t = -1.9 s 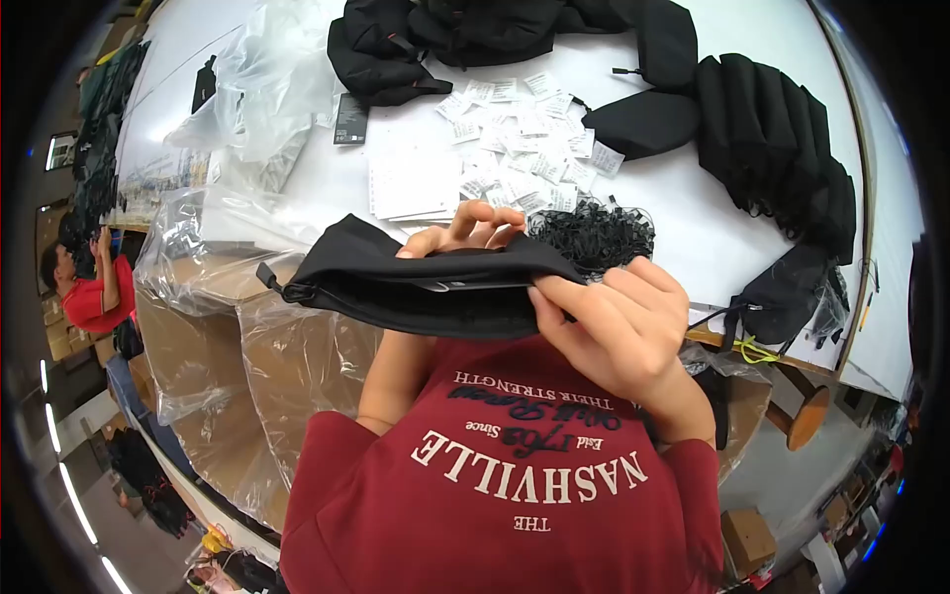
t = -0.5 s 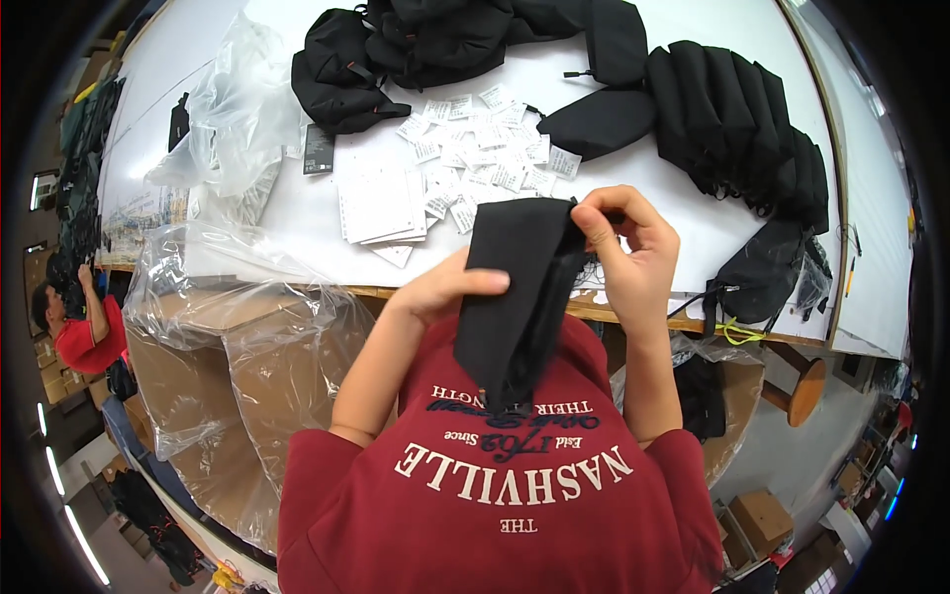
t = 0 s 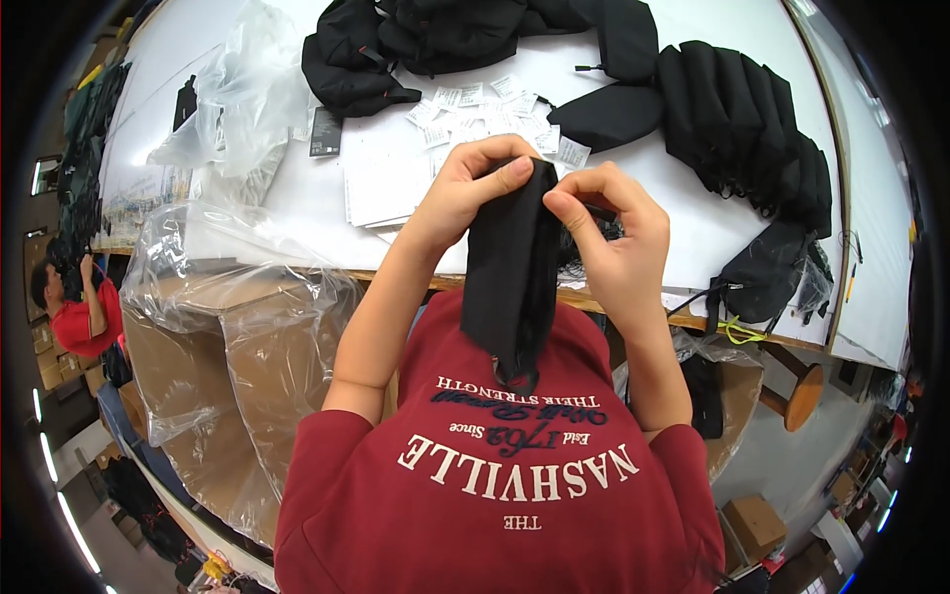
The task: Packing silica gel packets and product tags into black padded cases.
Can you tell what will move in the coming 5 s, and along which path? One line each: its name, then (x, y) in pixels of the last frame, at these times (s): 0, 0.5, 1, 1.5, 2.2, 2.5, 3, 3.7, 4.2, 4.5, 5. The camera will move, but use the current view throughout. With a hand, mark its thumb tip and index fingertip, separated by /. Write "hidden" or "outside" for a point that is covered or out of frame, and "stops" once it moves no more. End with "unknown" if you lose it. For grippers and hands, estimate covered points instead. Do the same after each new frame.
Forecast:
black padded zip case: (509, 267) (463, 185) (486, 162) (529, 225) (539, 253) (675, 194) (790, 169) hidden hidden hidden hidden
folded black and white product tag: (382, 186) (382, 186) (382, 186) (382, 186) (382, 186) (382, 186) (382, 186) (382, 186) (377, 190) (375, 194) (361, 194)
left hand: (528, 160)/(538, 174) (428, 58)/(458, 83) (416, 62)/(445, 68) (426, 172)/(432, 136) (468, 275)/(458, 242) (403, 217)/(430, 192) (426, 198)/(444, 198) unknown
right hand: (548, 197)/(563, 195) (497, 284)/(507, 276) (540, 253)/(541, 200) (580, 237)/(601, 174) (625, 289)/(631, 270) (741, 223)/(746, 209) (783, 147)/(790, 146) (750, 157)/(758, 138) (574, 202)/(584, 196) (590, 192)/(597, 191) (701, 234)/(706, 237)

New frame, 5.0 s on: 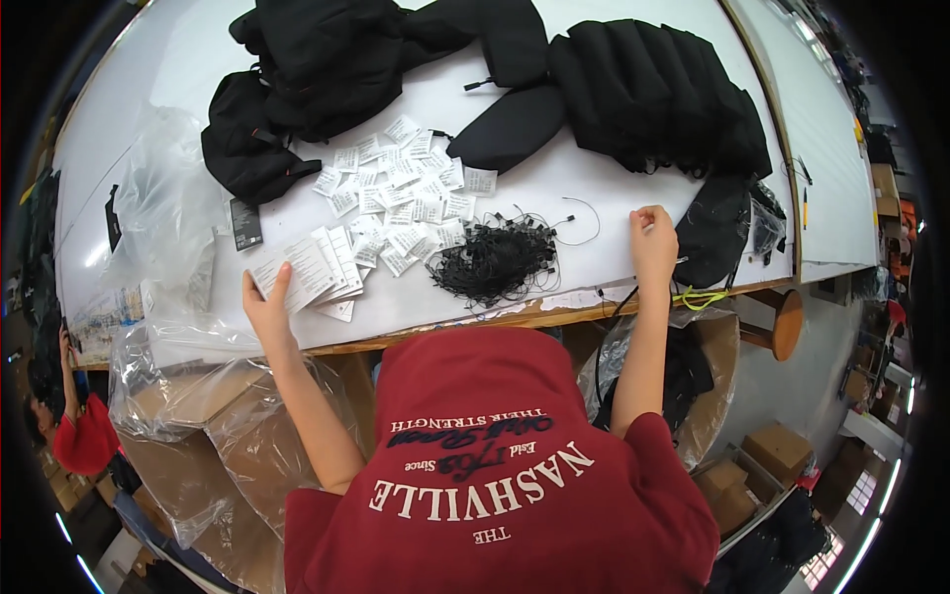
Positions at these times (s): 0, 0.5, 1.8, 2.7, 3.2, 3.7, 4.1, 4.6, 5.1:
black padded zip case: (508, 128) (508, 128) (508, 128) (457, 133) (400, 154) (394, 222) (394, 230) stops
folded black and white product tag: (292, 276) (333, 266) (426, 345) (526, 264) (484, 285) (458, 289) (432, 294) (448, 278) (451, 274)
black string tag fastener: (579, 221) (570, 220) (460, 313) (548, 250) (509, 261) (424, 283) (417, 281) (463, 309) (461, 312)
left hand: (286, 265)/(269, 258) (368, 268)/(342, 235) (440, 311)/(443, 312) (406, 123)/(436, 110) (391, 233)/(417, 224) (403, 298)/(394, 285) (382, 290)/(377, 285) (446, 317)/(444, 315) (453, 326)/(448, 324)
right hand: (634, 215)/(641, 215) (566, 193)/(574, 195) (462, 323)/(463, 311) (540, 276)/(535, 276) (503, 274)/(503, 275) (426, 293)/(429, 285) (467, 285)/(462, 274) (484, 297)/(480, 276) (465, 308)/(470, 285)

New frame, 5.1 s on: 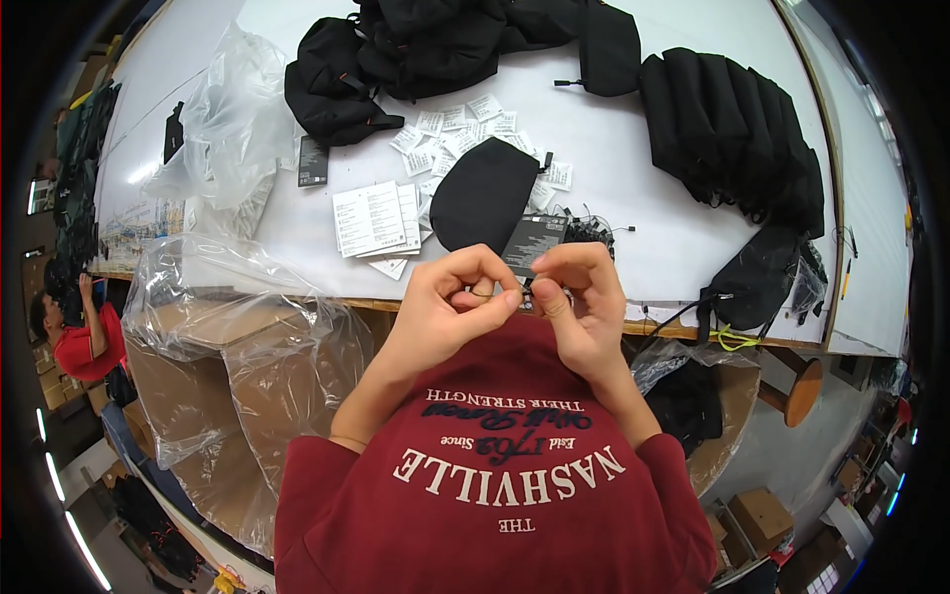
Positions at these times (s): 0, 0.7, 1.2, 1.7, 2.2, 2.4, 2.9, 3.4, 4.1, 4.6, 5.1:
black padded zip case: (484, 195) (482, 192) (508, 191) (520, 254) (507, 265) (520, 267) (460, 310) (437, 319) (478, 337) (473, 301) (531, 314)
folded black and white product tag: (534, 242) (550, 222) (548, 324) (552, 364) (551, 369) (556, 367) (541, 332) (599, 297) (591, 231) (625, 200) (597, 216)
black string tag fastener: (520, 290) (514, 291) hidden hidden hidden hidden hidden hidden (577, 288) (587, 261) hidden
left hand: (514, 299)/(508, 295) (505, 305)/(502, 300) (482, 283)/(480, 266) (485, 273)/(490, 265) (483, 295)/(507, 281) (473, 325)/(498, 314) (454, 328)/(464, 296) (427, 326)/(416, 312) (469, 367)/(488, 351) (448, 318)/(438, 304) (510, 320)/(505, 307)
right hand: (531, 283)/(542, 262) (552, 240)/(534, 249) (539, 242)/(551, 248) (557, 265)/(573, 272) (541, 286)/(556, 289) (566, 222)/(582, 233) (556, 364)/(529, 310) (582, 327)/(586, 273) (585, 224)/(569, 224) (657, 176)/(642, 203) (543, 321)/(566, 327)

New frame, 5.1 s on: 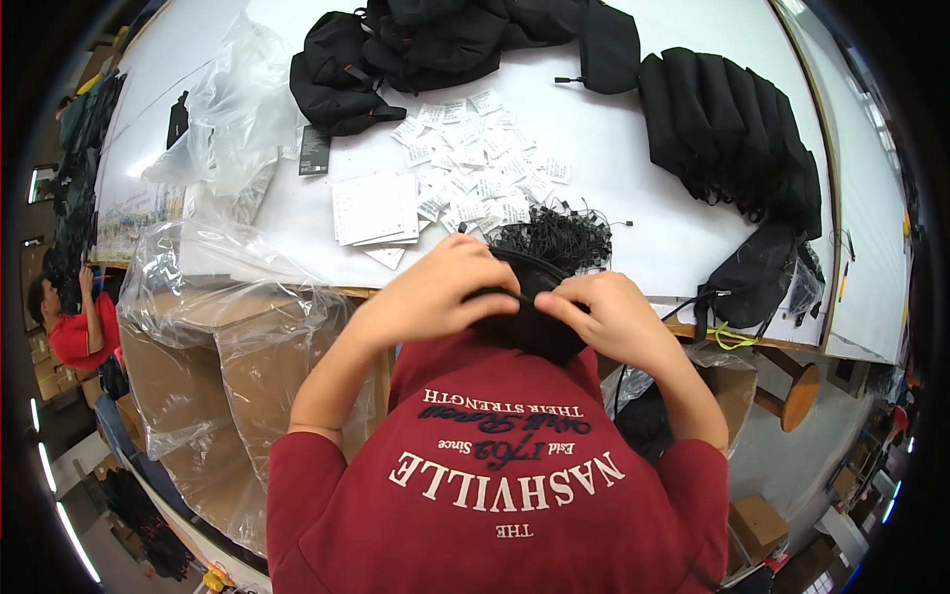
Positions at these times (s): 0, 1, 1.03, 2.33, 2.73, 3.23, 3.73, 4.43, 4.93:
black padded zip case: (527, 304) (487, 223) (479, 224) (526, 280) (515, 293) (474, 235) (467, 243) (534, 251) (508, 266)
folded black and white product tag: (594, 205) (522, 243) (516, 244) hidden hidden hidden hidden hidden hidden
left hand: (506, 310)/(501, 297) (425, 241)/(439, 194) (431, 250)/(449, 203) (528, 272)/(551, 253) (515, 225)/(545, 208) (463, 146)/(489, 150) (450, 153)/(472, 150) (505, 186)/(498, 157) (451, 254)/(435, 191)
right hand: (539, 311)/(563, 318) (533, 288)/(550, 273) (525, 289)/(543, 274) (593, 199)/(598, 197) (573, 215)/(575, 214) (503, 313)/(504, 305) (501, 340)/(504, 330) (527, 256)/(534, 222) (524, 251)/(516, 221)

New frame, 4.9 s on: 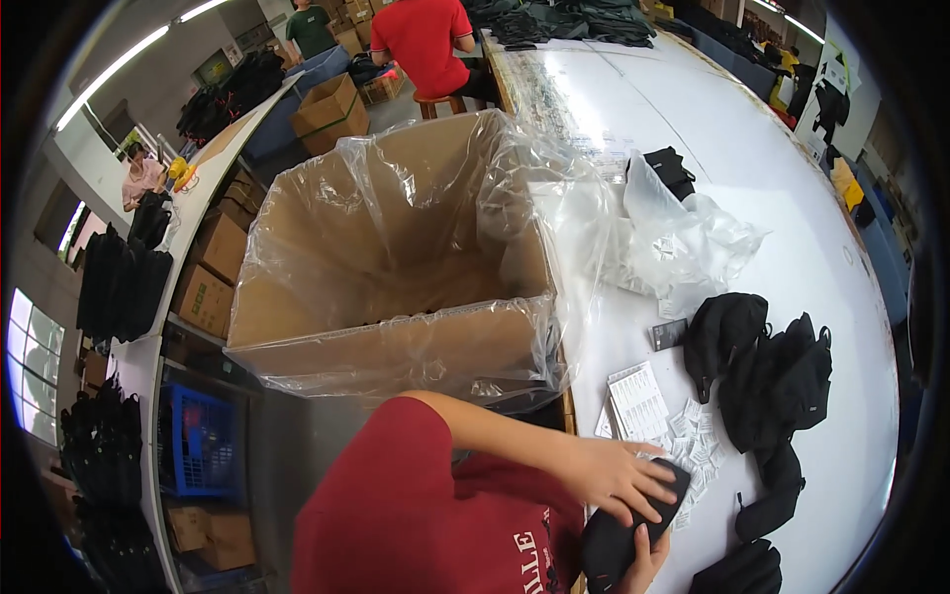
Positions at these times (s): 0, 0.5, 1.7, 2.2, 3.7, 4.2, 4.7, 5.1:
black padded zip case: (631, 523) (619, 541) (617, 532) (616, 530) outside outside outside hidden
left hand: (643, 490)/(682, 467) (613, 516)/(665, 508) (619, 517)/(635, 511) (636, 494)/(633, 503) (627, 466)/(626, 474) (614, 470)/(610, 478) (632, 436)/(634, 435) (610, 396)/(631, 362)
right hand: (639, 528)/(651, 512) (770, 485)/(772, 479) (654, 559)/(655, 553) (642, 559)/(641, 554) outside outside outside outside

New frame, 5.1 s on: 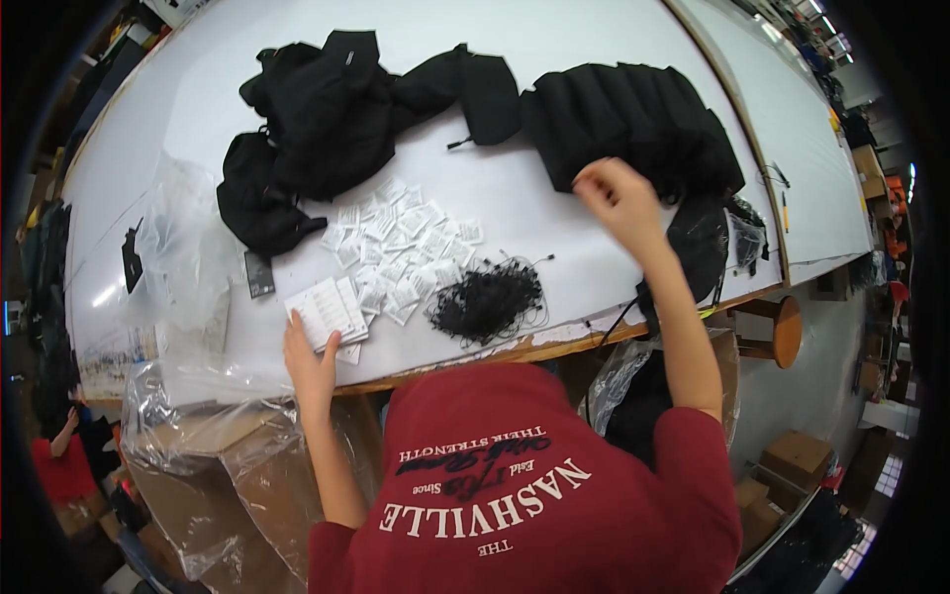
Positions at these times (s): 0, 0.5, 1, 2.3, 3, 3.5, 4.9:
black padded zip case: hidden hidden hidden hidden hidden (272, 198) (366, 270)
folded black and white product tag: (319, 312) (316, 315) (308, 311) (418, 344) (459, 332) (471, 193) hidden
black string tag fastener: hidden (500, 265) (513, 237) (446, 316) (464, 291) (507, 241) (435, 285)
left hand: (329, 335)/(293, 314) (327, 319)/(279, 312) (319, 313)/(287, 301) (432, 333)/(426, 319) (449, 307)/(448, 308) (322, 186)/(295, 180) (421, 295)/(425, 285)
right hand: (590, 184)/(593, 180) (508, 260)/(513, 258) (520, 237)/(529, 232) (451, 322)/(455, 315) (466, 298)/(473, 298) (493, 218)/(497, 218) (438, 288)/(436, 283)

